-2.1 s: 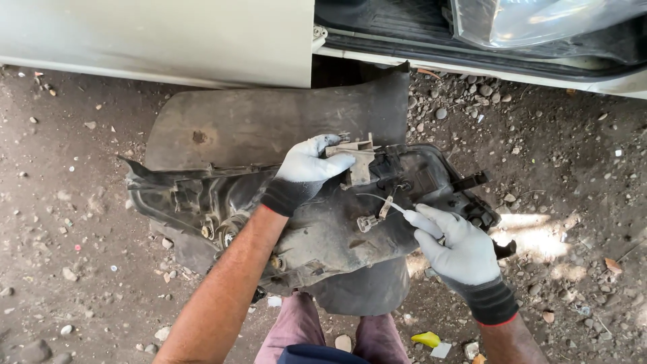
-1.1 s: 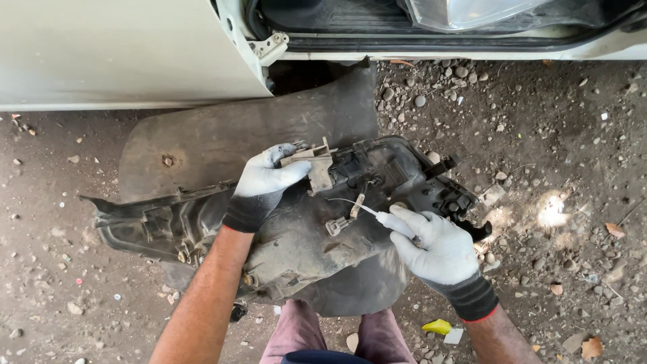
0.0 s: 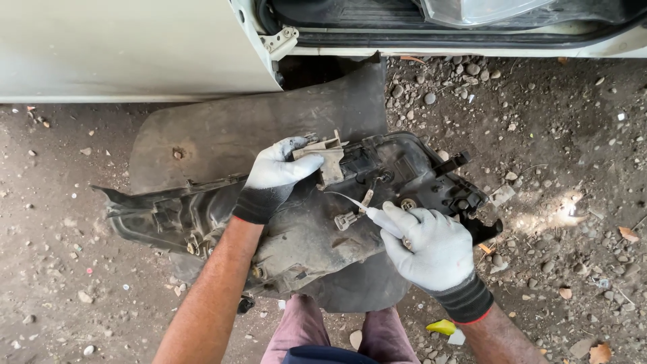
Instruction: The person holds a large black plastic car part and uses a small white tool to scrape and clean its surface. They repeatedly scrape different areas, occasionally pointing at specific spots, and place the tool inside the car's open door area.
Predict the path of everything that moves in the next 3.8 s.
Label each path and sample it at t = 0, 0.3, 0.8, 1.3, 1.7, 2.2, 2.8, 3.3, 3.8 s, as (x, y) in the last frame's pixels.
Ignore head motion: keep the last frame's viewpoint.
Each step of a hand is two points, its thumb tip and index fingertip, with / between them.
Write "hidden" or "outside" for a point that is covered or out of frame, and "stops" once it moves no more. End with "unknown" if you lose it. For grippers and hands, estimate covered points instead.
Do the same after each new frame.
small white applicator with thin tip: (381, 218) (371, 218) (367, 216) (368, 217) (371, 217) (376, 212) (383, 209) (391, 207) (393, 199)
right hand: (385, 230)/(382, 207) (378, 231)/(369, 204) (375, 229)/(368, 200) (376, 232)/(367, 202) (378, 230)/(369, 204) (381, 224)/(381, 200) (389, 221)/(391, 198) (396, 216)/(392, 196) (396, 208)/(390, 191)

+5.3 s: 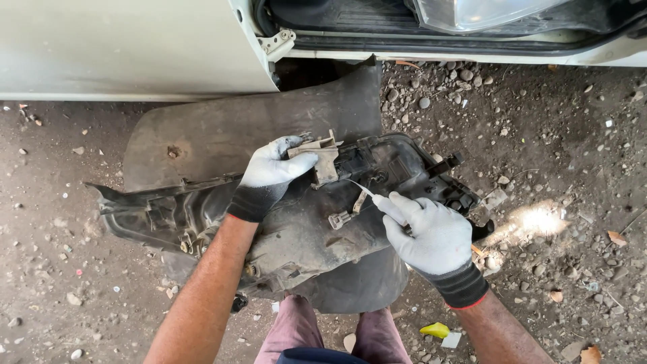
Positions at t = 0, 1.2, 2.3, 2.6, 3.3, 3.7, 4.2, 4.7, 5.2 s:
large black plastic headlight housing: (291, 215) (292, 218) (281, 202) (285, 204) (283, 198) (277, 198) (279, 184) (277, 169) (277, 165)
small white applicator with thin tip: (385, 205) (382, 210) (395, 6) (432, 6) (393, 64) outside outside outside outside
left hand: (312, 158)/(309, 142) (312, 156)/(312, 139) (305, 140)/(309, 125) (307, 141)/(310, 126) (313, 133)/(315, 118) (299, 143)/(306, 130) (302, 139)/(305, 124) (299, 137)/(301, 121) (303, 141)/(304, 124)
right hand: (389, 216)/(396, 196) (384, 229)/(380, 205) (394, 39)/(383, 15) (428, 15)/outside (389, 75)/(388, 57) outside outside outside outside

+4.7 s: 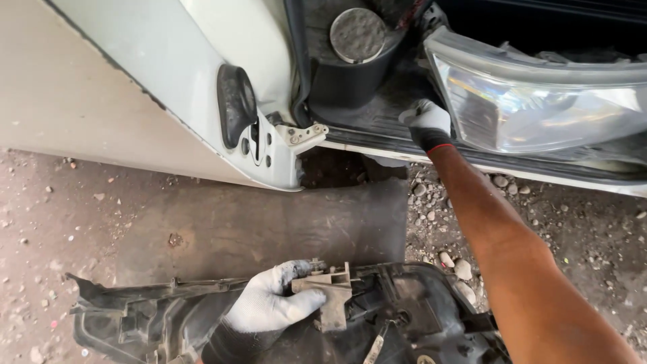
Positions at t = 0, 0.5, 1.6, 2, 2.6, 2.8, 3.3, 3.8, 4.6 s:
large black plastic headlight housing: (288, 336) (290, 335) (290, 349) (280, 358) outside outside outside outside outside
small white applicator with thin tip: (406, 117) (401, 110) (375, 121) stops
left hand: (318, 299)/(323, 271) (322, 305)/(326, 275) (316, 299)/(320, 274) (317, 303)/(320, 279) (310, 308)/(321, 291) (314, 309)/(319, 288) (312, 312)/(321, 285) (323, 305)/(330, 279) (309, 306)/(312, 282)
right hand: (403, 119)/(408, 114) (398, 111)/(404, 105) (352, 52)/(362, 42) (356, 24)/(367, 25) outside/(314, 354) outside outside outside outside/(322, 360)

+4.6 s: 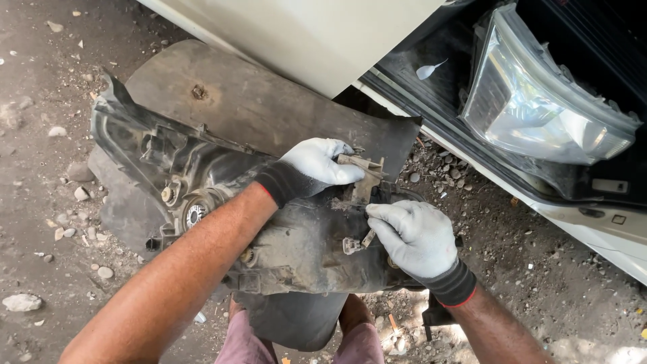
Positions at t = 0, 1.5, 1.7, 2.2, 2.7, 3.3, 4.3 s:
large black plastic headlight housing: (281, 217) (280, 212) (283, 213) (283, 212) (283, 212) (274, 204) (263, 189)
left hand: (361, 174)/(359, 163) (357, 170)/(353, 165) (360, 169)/(355, 159) (337, 134)/(322, 131) (299, 201)/(265, 153) (257, 215)/(261, 178) (255, 225)/(257, 187)
right hand: (372, 223)/(372, 211) (381, 221)/(379, 209) (372, 224)/(370, 213) (384, 231)/(381, 218) (389, 232)/(388, 220) (380, 223)/(378, 211) (335, 193)/(341, 193)

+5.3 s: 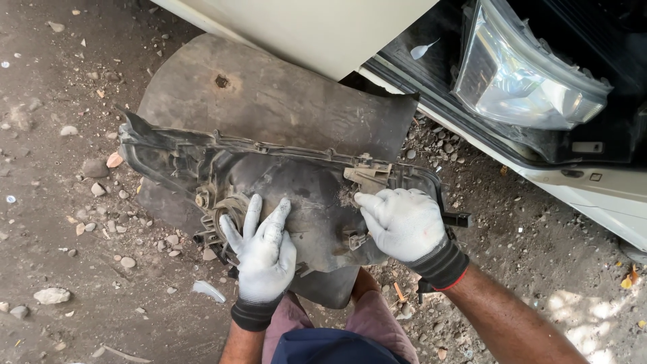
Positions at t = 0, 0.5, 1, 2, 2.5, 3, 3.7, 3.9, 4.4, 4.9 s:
large black plastic headlight housing: (288, 204) (313, 199) (339, 207) (339, 212) (333, 212) (333, 211) (333, 211) (333, 211) (338, 216) (344, 221)
left hand: (283, 236)/(286, 204) (306, 245)/(307, 210) (320, 259)/(325, 224) (319, 263)/(323, 227) (323, 261)/(326, 225) (321, 260)/(325, 225) (321, 260)/(324, 224) (320, 259)/(323, 221) (318, 260)/(321, 223) (320, 254)/(328, 239)
right hand: (364, 212)/(361, 199) (368, 240)/(370, 208) (337, 244)/(358, 210) (349, 245)/(361, 204) (342, 250)/(366, 201) (339, 252)/(367, 198) (350, 265)/(371, 209) (354, 269)/(370, 210) (363, 276)/(374, 215) (402, 301)/(354, 246)

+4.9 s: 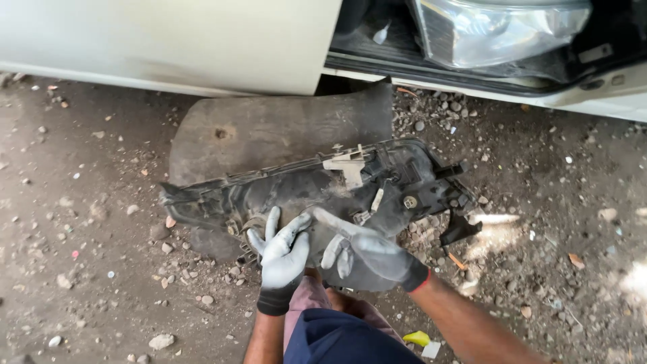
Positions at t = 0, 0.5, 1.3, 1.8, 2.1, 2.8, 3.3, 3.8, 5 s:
large black plastic headlight housing: (318, 200) (317, 199) (317, 206) (322, 211) (322, 210) (323, 207) (318, 207) (318, 210) (294, 215)
left hand: (305, 234)/(308, 220) (310, 240)/(307, 220) (295, 234)/(295, 225) (299, 231)/(300, 226) (294, 225)/(293, 221) (297, 223)/(294, 225) (331, 240)/(313, 214) (321, 243)/(311, 208) (276, 215)/(264, 206)
right hand: (351, 245)/(318, 216) (310, 243)/(297, 201) (298, 264)/(292, 213) (298, 259)/(292, 209) (300, 262)/(295, 203) (303, 261)/(299, 200) (307, 259)/(292, 197) (304, 258)/(288, 193) (369, 214)/(328, 194)

